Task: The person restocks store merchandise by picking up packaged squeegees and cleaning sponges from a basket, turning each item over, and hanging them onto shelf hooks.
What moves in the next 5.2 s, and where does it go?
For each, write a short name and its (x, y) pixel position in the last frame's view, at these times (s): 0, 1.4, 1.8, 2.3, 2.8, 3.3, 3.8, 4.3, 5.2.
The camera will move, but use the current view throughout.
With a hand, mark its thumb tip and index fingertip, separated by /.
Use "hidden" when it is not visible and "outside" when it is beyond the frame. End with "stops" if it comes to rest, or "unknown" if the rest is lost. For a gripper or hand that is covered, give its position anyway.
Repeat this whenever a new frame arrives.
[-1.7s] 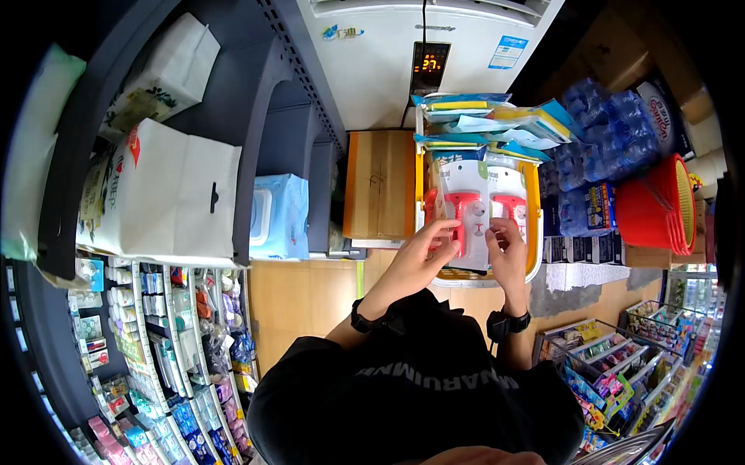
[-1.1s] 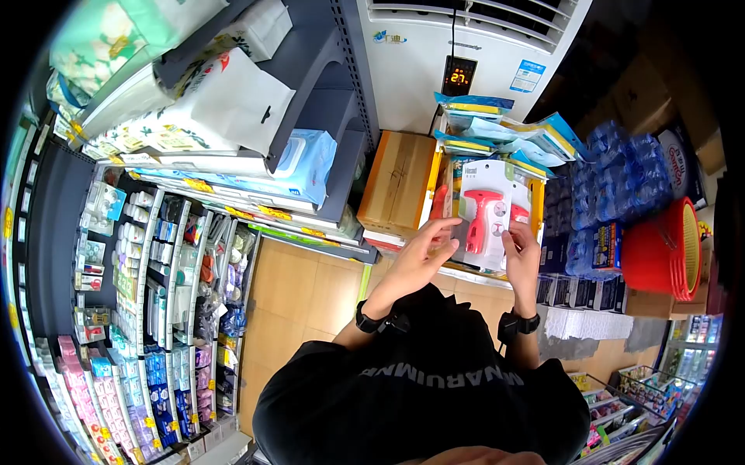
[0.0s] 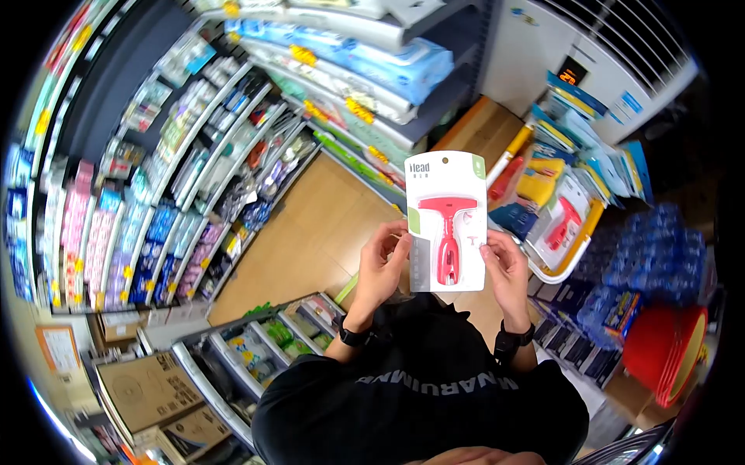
red squeegee on white card: (447, 222) (192, 230) (191, 218) (212, 203) (217, 201) (211, 197) stops
left hand: (409, 238)/(409, 226) (185, 258)/(187, 248) (185, 247)/(186, 238) (202, 229)/(207, 222) (218, 212)/(227, 205) (212, 206)/(215, 197) (206, 220)/(208, 216) stops
right hand: (482, 249)/(482, 233) (211, 226)/(208, 210) (210, 210)/(206, 195) (232, 196)/(227, 183) (217, 208)/(225, 194) (215, 212)/(219, 191) (223, 189)/(220, 180) (234, 181)/(230, 176) (233, 185)/(230, 180)

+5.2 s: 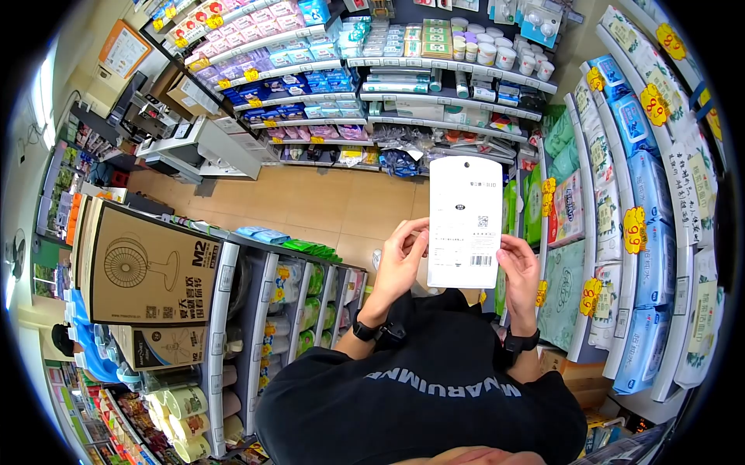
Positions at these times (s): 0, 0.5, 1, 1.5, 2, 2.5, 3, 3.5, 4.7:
red squeegee on white card: (464, 223) (463, 225) (462, 227) (458, 233) (458, 249) (455, 248) (462, 240) (418, 200) (336, 56)
left hand: (428, 233)/(434, 224) (427, 235)/(433, 224) (427, 237)/(433, 226) (435, 244)/(435, 225) (456, 256)/(449, 233) (454, 253)/(444, 235) (435, 246)/(435, 237) (393, 217)/(396, 211) (324, 86)/(326, 79)

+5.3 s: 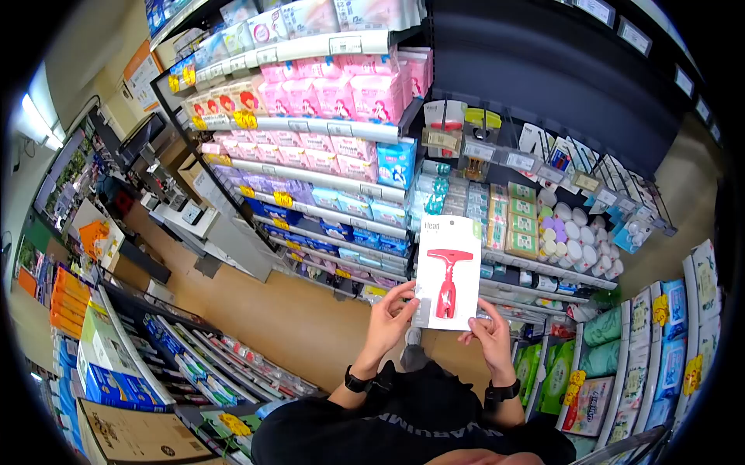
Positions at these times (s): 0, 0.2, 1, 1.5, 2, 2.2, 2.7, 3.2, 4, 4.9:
red squeegee on white card: (448, 273) (447, 241) (444, 192) (440, 176) (444, 162) (446, 154) (446, 144) (445, 138) stops
left hand: (417, 302)/(415, 283) (415, 265)/(414, 250) (416, 210)/(416, 206) (413, 196)/(413, 192) (410, 189)/(411, 183) (410, 187)/(411, 182) (409, 199)/(410, 194) (405, 211)/(407, 207) (423, 304)/(425, 294) (466, 404)/(470, 392)
right hand: (471, 320)/(474, 298) (469, 287)/(470, 268) (468, 237)/(467, 220) (461, 221)/(462, 206) (463, 198)/(466, 189) (465, 190)/(466, 186) (460, 182)/(454, 181) (465, 194)/(458, 195) (489, 319)/(471, 304) (504, 430)/(497, 410)

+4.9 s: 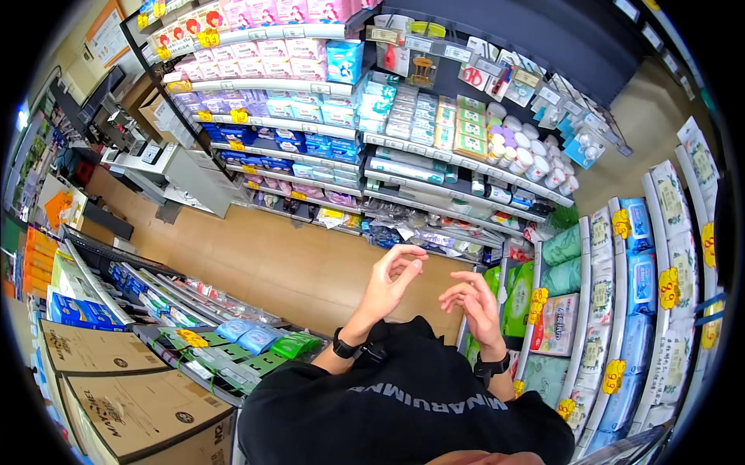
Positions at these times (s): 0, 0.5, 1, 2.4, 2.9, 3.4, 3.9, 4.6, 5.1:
left hand: (419, 262)/(421, 251) (488, 363)/(489, 338) (460, 438)/(462, 422) outside outside outside outside outside outside
right hand: (466, 294)/(454, 274) (503, 383)/(501, 363) (491, 448)/(490, 430) outside outside outside outside outside outside

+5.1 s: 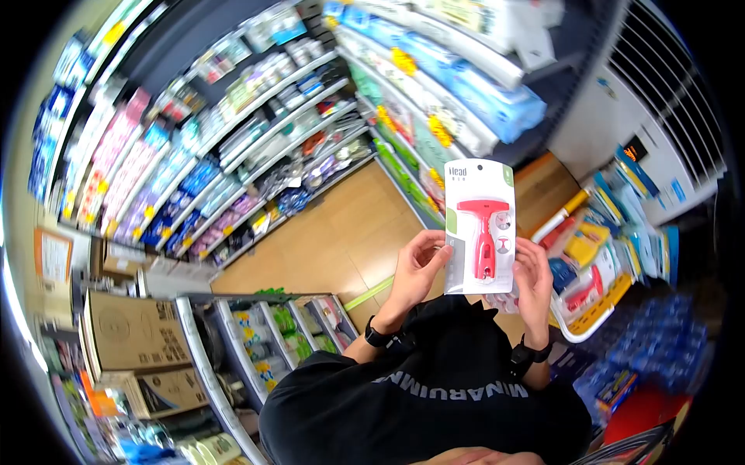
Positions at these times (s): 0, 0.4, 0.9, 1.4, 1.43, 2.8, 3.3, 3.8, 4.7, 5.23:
red squeegee on white card: (480, 227) (352, 230) (290, 246) (278, 222) (278, 218) (307, 140) (301, 146) (291, 148) (287, 146) (286, 144)
left hand: (449, 249)/(450, 238) (315, 266)/(316, 255) (252, 278)/(258, 271) (246, 252)/(249, 245) (246, 248)/(249, 241) (280, 148)/(288, 145) (283, 150)/(290, 148) (277, 154)/(285, 154) (258, 161)/(261, 158) (257, 158)/(260, 155)
right hand: (516, 264)/(518, 241) (379, 252)/(379, 231) (302, 264)/(301, 244) (289, 228)/(287, 212) (288, 223)/(286, 207) (316, 139)/(316, 129) (288, 156)/(294, 142) (277, 150)/(280, 130) (296, 135)/(296, 129) (295, 136)/(295, 127)

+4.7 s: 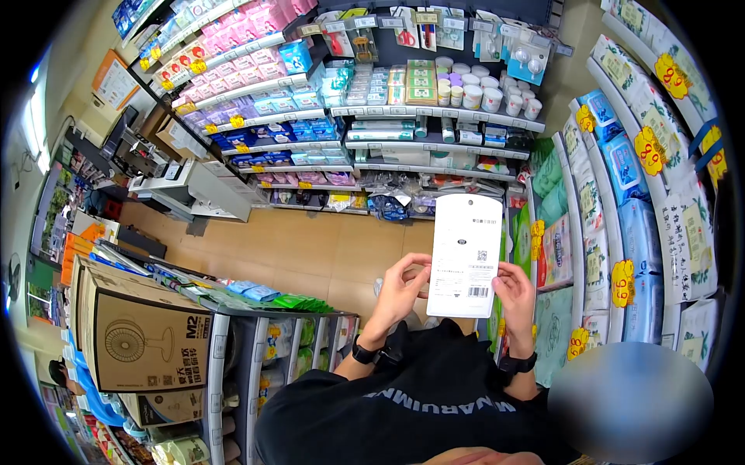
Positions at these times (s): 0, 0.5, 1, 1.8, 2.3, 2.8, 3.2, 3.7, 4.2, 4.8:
red squeegee on white card: (464, 256) (466, 254) (475, 255) (471, 273) (467, 257) (409, 233) (354, 172) (316, 126) (317, 105) (324, 67)
left hand: (430, 270)/(433, 261) (432, 266)/(435, 258) (442, 268)/(444, 261) (475, 285)/(470, 260) (453, 271)/(441, 256) (381, 246)/(379, 236) (328, 187)/(328, 178) (291, 143)/(292, 131) (297, 119)/(297, 110) (305, 76)/(305, 74)
right hand: (493, 280)/(496, 265) (491, 282)/(497, 263) (498, 283)/(508, 259) (476, 292)/(475, 273) (501, 279)/(495, 263) (441, 253)/(441, 236) (385, 189)/(386, 176) (343, 139)/(348, 128) (340, 114)/(344, 103) (344, 74)/(346, 69)

